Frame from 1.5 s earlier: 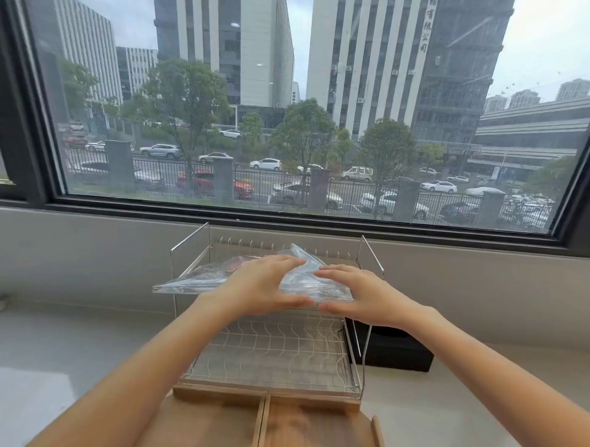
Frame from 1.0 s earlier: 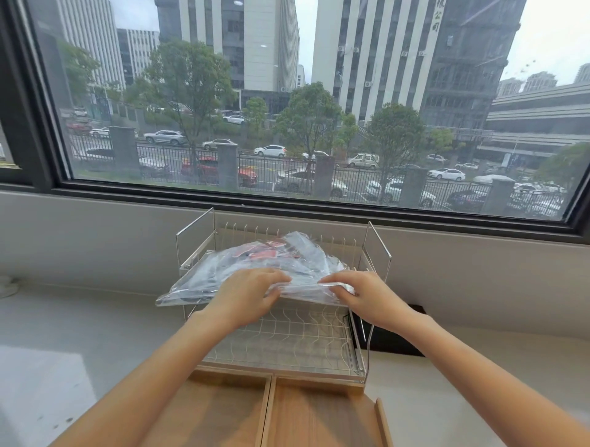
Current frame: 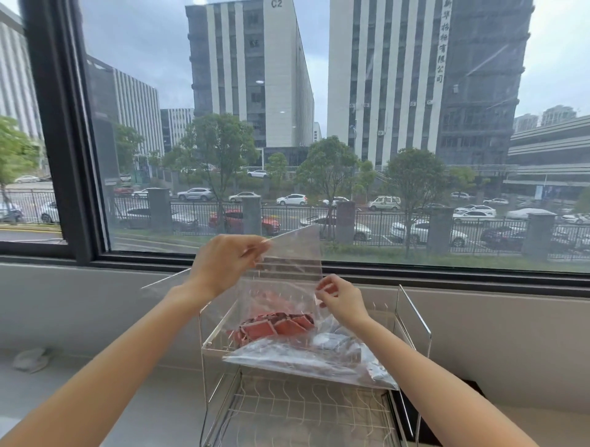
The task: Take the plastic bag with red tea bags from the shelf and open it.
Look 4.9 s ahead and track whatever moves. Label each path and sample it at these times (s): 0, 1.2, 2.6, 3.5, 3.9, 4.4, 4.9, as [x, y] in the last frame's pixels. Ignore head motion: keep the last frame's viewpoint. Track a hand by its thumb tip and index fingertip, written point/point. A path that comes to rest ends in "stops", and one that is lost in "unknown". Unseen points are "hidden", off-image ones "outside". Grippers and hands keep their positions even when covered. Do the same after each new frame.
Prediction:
clear plastic bag for red tea bags: [267, 297] [307, 438] outside outside outside outside outside
pile of red tea bags: [275, 326] outside outside outside outside outside outside
left hand: [268, 239]/[271, 242] [311, 311]/[315, 311] outside/[368, 446] outside outside outside outside/[364, 445]
right hand: [317, 288]/[316, 285] [405, 400]/[396, 412] outside outside outside outside outside

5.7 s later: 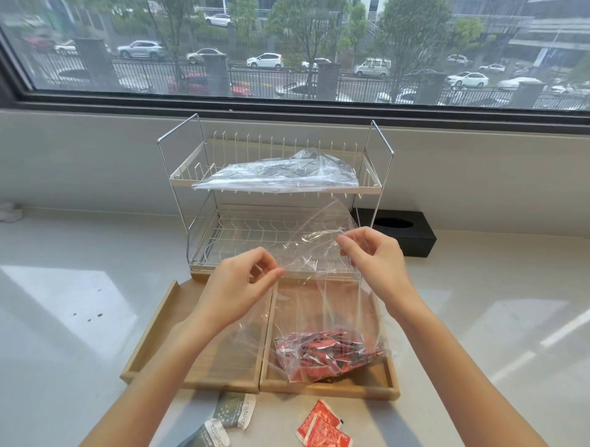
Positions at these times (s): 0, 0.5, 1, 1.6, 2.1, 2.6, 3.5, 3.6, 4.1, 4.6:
clear plastic bag for red tea bags: [315, 302] [314, 308] [311, 297] [316, 300] [311, 304] [307, 293] [316, 290] [309, 297] [323, 286] [325, 285]
pile of red tea bags: [323, 355] [323, 357] [315, 354] [314, 361] [311, 364] [311, 363] [316, 352] [318, 355] [316, 353] [317, 348]
left hand: [287, 270]/[280, 274] [270, 237]/[264, 248] [273, 215]/[258, 228] [308, 204]/[297, 212] [276, 232]/[268, 238] [266, 208]/[255, 208] [277, 203]/[275, 204] [277, 193]/[280, 199] [289, 185]/[302, 185] [244, 231]/[262, 216]
right hand: [337, 236]/[336, 242] [334, 257]/[339, 263] [343, 247]/[343, 247] [299, 210]/[301, 210] [304, 203]/[302, 207] [328, 204]/[335, 213] [406, 212]/[378, 216] [429, 219]/[380, 213] [360, 305]/[350, 294] [384, 293]/[372, 287]

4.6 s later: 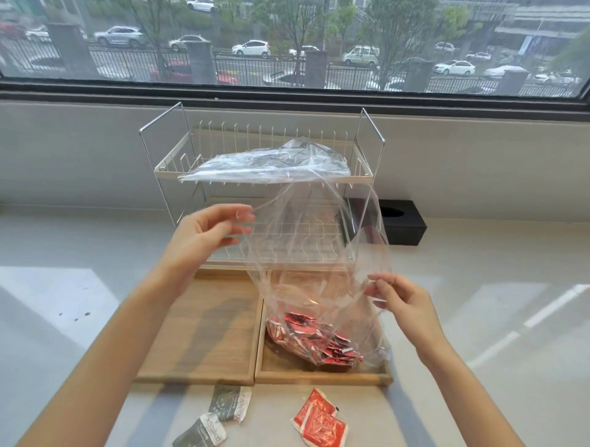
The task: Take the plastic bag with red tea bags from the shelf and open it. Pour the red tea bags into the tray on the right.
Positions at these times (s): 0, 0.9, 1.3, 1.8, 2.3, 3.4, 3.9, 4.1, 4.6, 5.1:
clear plastic bag for red tea bags: [318, 277] [330, 280] [334, 253] [341, 283] [331, 329] [322, 334] [319, 323] [318, 319] [331, 311] [339, 291]
pile of red tea bags: [312, 339] [323, 342] [325, 326] [332, 366] [323, 392] [309, 351] [312, 326] [311, 314] [320, 311] [322, 308]
left hand: [234, 224]/[252, 209] [302, 319]/[298, 314] [293, 292]/[286, 302] [307, 348]/[306, 354] [289, 401]/[292, 387] [273, 369]/[267, 359] [268, 334]/[263, 328] [268, 333]/[264, 317] [279, 311]/[285, 290] [271, 252]/[281, 255]
right hand: [377, 282]/[365, 277] [361, 357]/[357, 334] [376, 321]/[372, 326] [394, 350]/[381, 355] [384, 374]/[366, 382] [393, 359]/[384, 368] [408, 320]/[406, 309] [408, 314]/[397, 306] [409, 296]/[408, 275] [429, 241]/[425, 245]

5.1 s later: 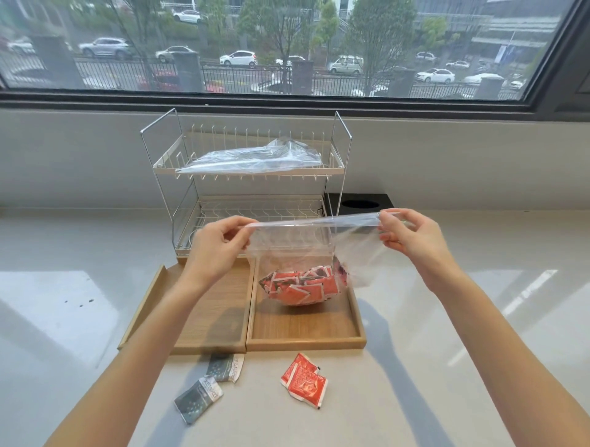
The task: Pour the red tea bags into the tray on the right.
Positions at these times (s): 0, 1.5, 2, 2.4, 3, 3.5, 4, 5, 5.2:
clear plastic bag for red tea bags: [312, 253] [290, 199] [297, 198] [280, 182] [286, 297] [290, 300] [291, 299] [290, 259] [290, 224]
left hand: [255, 224]/[263, 225] [219, 157]/[223, 145] [225, 156]/[231, 149] [196, 187]/[197, 168] [226, 339]/[227, 317] [229, 318]/[226, 306] [237, 285]/[225, 278] [230, 237]/[231, 234] [225, 209]/[228, 204]
right hand: [381, 212]/[378, 214] [385, 150]/[387, 134] [373, 155]/[371, 133] [370, 186]/[378, 164] [347, 337]/[352, 325] [354, 308]/[358, 316] [339, 260]/[344, 257] [353, 236]/[350, 236] [358, 211]/[357, 208]

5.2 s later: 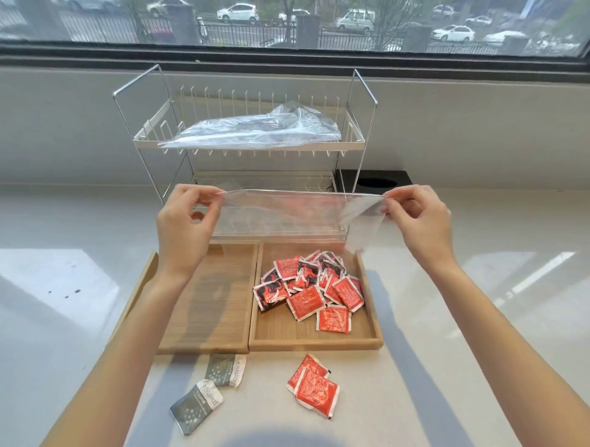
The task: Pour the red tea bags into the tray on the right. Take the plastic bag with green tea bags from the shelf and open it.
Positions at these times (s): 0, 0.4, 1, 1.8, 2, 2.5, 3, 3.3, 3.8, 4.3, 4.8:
clear plastic bag for red tea bags: [300, 214] [303, 253] [301, 294] [404, 254] [419, 242] [419, 233] [417, 238] [404, 244] stops
left hand: [220, 196]/[223, 190] [238, 287]/[242, 283] [240, 316]/[231, 300] [339, 274]/[334, 257] [364, 264]/[353, 237] [381, 258]/[368, 229] [391, 268]/[386, 252] [392, 257]/[387, 240] [368, 232]/[361, 209] [286, 184]/[279, 145] [212, 145]/[217, 133]
right hand: [384, 199]/[385, 196] [375, 276]/[377, 276] [369, 315]/[370, 302] [459, 284]/[461, 277] [467, 269]/[467, 262] [461, 258]/[466, 249] [416, 264]/[422, 248] [415, 259]/[421, 241] [398, 234]/[399, 210] [343, 174]/[353, 122] [332, 131]/[319, 125]

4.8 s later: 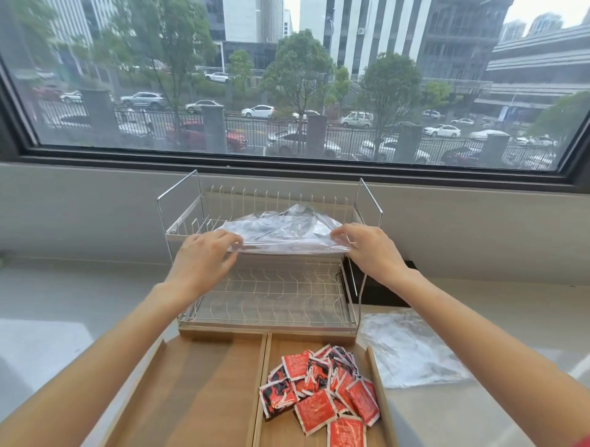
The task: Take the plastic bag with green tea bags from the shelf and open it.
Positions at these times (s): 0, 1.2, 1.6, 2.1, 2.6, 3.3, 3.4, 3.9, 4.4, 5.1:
clear plastic bag of green tea bags: [281, 232] [275, 132] [270, 232] [268, 322] [260, 374] [264, 358] [264, 355] [263, 363] [269, 377] [276, 381]
left hand: [237, 245]/[241, 234] outside [199, 93]/[212, 90] [204, 256]/[217, 248] [201, 326]/[195, 287] [224, 389]/[222, 399] [221, 391]/[223, 398] [214, 329]/[221, 326] [255, 328]/[268, 326] [263, 334]/[266, 321]
right hand: [344, 235]/[331, 229] [376, 41]/[362, 45] [379, 138]/[364, 145] [345, 279]/[332, 288] [314, 355]/[312, 326] [326, 319]/[315, 325] [324, 316]/[313, 323] [356, 263]/[351, 257] [268, 319]/[268, 344] [276, 348]/[278, 364]

